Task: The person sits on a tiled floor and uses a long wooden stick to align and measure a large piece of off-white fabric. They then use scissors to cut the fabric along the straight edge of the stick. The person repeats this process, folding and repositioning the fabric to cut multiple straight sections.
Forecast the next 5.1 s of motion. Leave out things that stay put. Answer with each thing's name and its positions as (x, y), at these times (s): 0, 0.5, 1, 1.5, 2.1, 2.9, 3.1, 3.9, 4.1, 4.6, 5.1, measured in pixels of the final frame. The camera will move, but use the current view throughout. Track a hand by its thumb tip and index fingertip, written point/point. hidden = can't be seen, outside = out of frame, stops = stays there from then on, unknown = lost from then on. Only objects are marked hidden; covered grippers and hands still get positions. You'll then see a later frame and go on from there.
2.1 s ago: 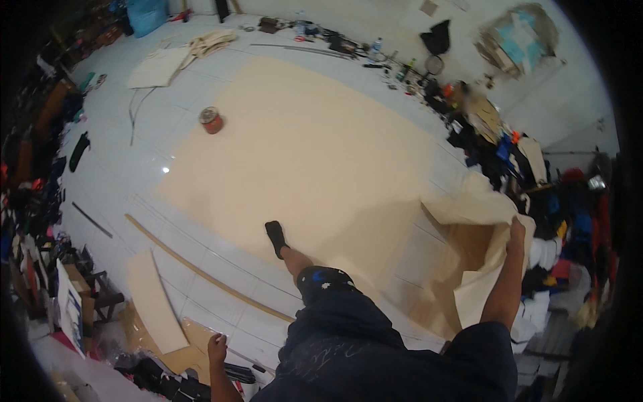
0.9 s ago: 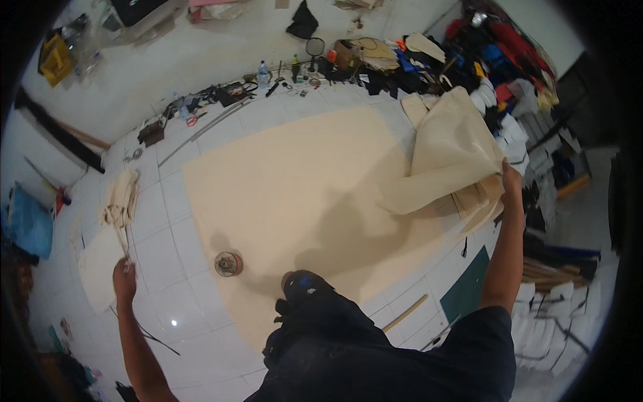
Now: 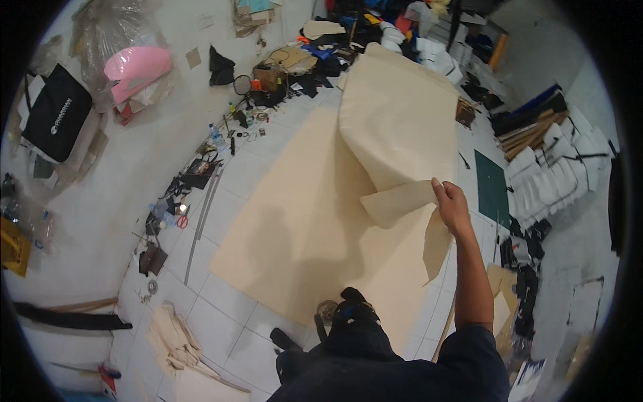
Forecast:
large off-white fabric sheet: (399, 131) (402, 167) (384, 229) (383, 260) (354, 264) (349, 251) (336, 261) (333, 256) (337, 263) (335, 264) (322, 252)
left hand: (219, 387)/(216, 386) (201, 361)/(200, 360) (276, 323)/(272, 321) (340, 268)/(347, 260) (307, 302)/(312, 298) (278, 241)/(283, 239) (263, 276)/(266, 272) (241, 239)/(240, 234) (223, 203)/(215, 195) (221, 251)/(219, 245) (239, 271)/(228, 265)
right hand: (435, 179)/(439, 199) (391, 268)/(397, 271) (371, 314)/(373, 317) (373, 316)/(377, 323) (391, 319)/(392, 325) (393, 324)/(394, 330) (402, 328)/(402, 332) (418, 332)/(420, 330) (453, 308)/(459, 307) (412, 338)/(415, 335) (394, 343)/(396, 342)

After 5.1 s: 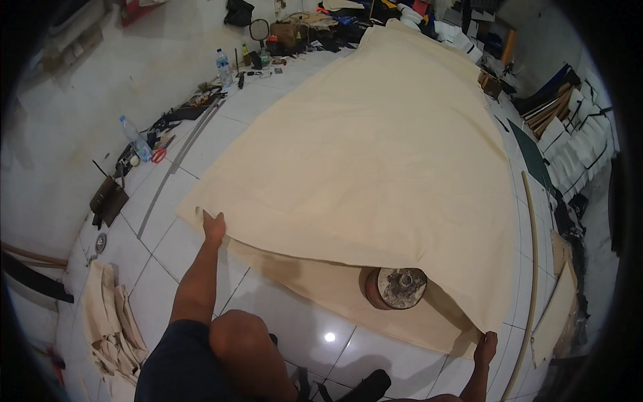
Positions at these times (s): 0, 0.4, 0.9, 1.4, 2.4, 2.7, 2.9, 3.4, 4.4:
large off-white fabric sheet: (377, 161) (390, 155) (446, 155) (420, 184) (403, 168) (408, 169) (410, 171) (403, 195) (420, 227)
red tin can: (396, 287) (396, 287) (396, 287) (396, 287) (396, 287) (395, 285) (394, 287) (371, 340) (353, 363)
left hand: (221, 214)/(205, 203) (217, 177)/(201, 167) (187, 82)/(188, 80) (201, 195)/(196, 187) (272, 230)/(279, 241) (274, 234)/(280, 245) (274, 237)/(279, 249) (269, 240)/(269, 251) (251, 231)/(253, 237)
right hand: (486, 336)/(487, 333) (497, 322)/(499, 320) (579, 244)/(579, 246) (480, 329)/(484, 325) (418, 315)/(431, 307) (396, 283)/(409, 271) (392, 283)/(405, 273) (368, 346)/(377, 333) (476, 341)/(470, 349)

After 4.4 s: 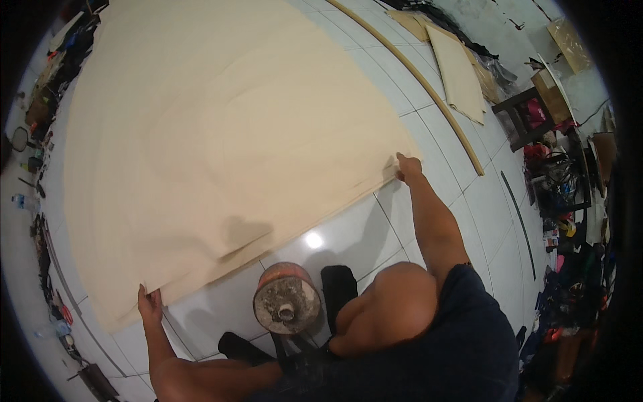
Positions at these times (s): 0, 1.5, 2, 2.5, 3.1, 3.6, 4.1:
large off-white fabric sheet: (221, 126) (244, 124) (248, 127) (251, 122) (237, 144) (160, 172) (127, 191)
left hand: (140, 283)/(147, 282) (144, 300)/(149, 298) (144, 299)/(149, 299) (141, 301)/(145, 300) (164, 309)/(156, 303) (122, 305)/(121, 304) (111, 314)/(112, 314)
right hand: (394, 151)/(396, 161) (413, 155)/(415, 166) (416, 156)/(422, 168) (407, 147)/(417, 142) (413, 149)/(416, 139) (326, 217)/(325, 189) (328, 218)/(330, 180)

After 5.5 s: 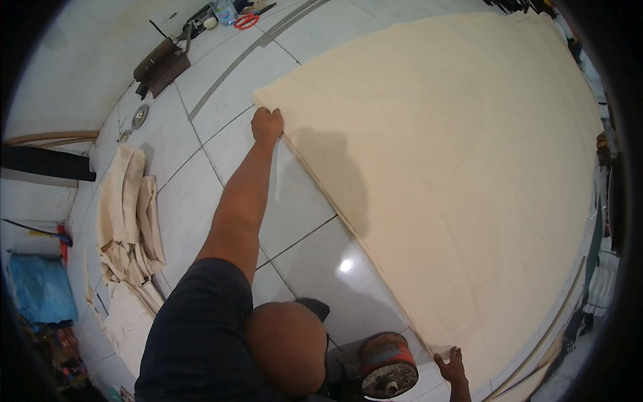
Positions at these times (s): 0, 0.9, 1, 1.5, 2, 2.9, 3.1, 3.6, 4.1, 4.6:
large off-white fabric sheet: (457, 161) (455, 158) (463, 164) (457, 186) (500, 244) (518, 251) (518, 230) (494, 176) (482, 173) (443, 200)
left hand: (278, 110)/(272, 117) (368, 177)/(370, 144) (363, 166)/(360, 132) (401, 229)/(416, 199) (419, 252)/(443, 228) (408, 251)/(430, 226) (377, 211)/(377, 181) (360, 187)/(336, 156) (360, 181)/(333, 151) (351, 174)/(330, 144)

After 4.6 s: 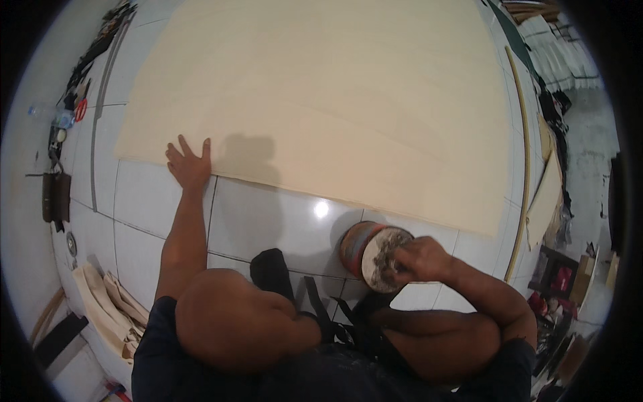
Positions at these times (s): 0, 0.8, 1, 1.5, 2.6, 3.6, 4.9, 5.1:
red tin can: (377, 256) (372, 167) (383, 174) (385, 161) stops
left hand: (207, 142)/(178, 136) (180, 156)/(158, 149) (295, 194)/(289, 197) unknown
right hand: (392, 274)/(399, 261) (356, 169)/(368, 153) (379, 210)/(383, 179) (505, 367)/(496, 370) (562, 255)/(557, 261) (569, 85)/(569, 89) outside/(508, 1) outside

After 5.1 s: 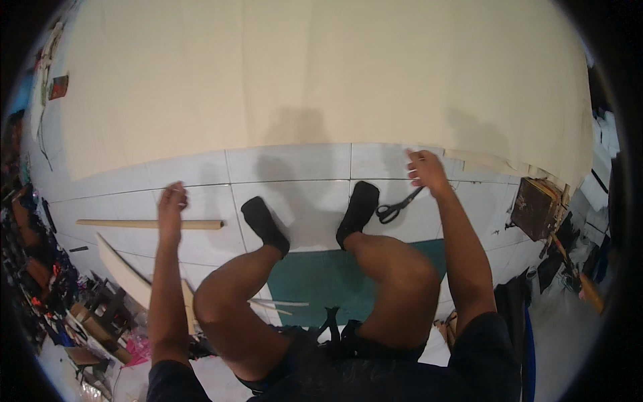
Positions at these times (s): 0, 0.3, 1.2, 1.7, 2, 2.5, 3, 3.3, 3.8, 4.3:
large off-white fabric sheet: (327, 65) (327, 65) (251, 20) (266, 51) (275, 59) (292, 62) (278, 63) (217, 36) stops
left hand: (185, 192)/(189, 191) (191, 167)/(194, 167) (130, 135)/(134, 139) (183, 144)/(186, 149) (183, 145)/(185, 151) (176, 144)/(180, 151) (177, 144)/(172, 150) (249, 123)/(232, 102) unknown
right hand: (406, 157)/(407, 167) (422, 135)/(418, 142) (520, 75)/(510, 64) (438, 120)/(434, 127) (438, 127)/(435, 135) (434, 130)/(433, 140) (435, 135)/(436, 146) (401, 114)/(411, 109) (294, 109)/(302, 85) (359, 102)/(378, 89)

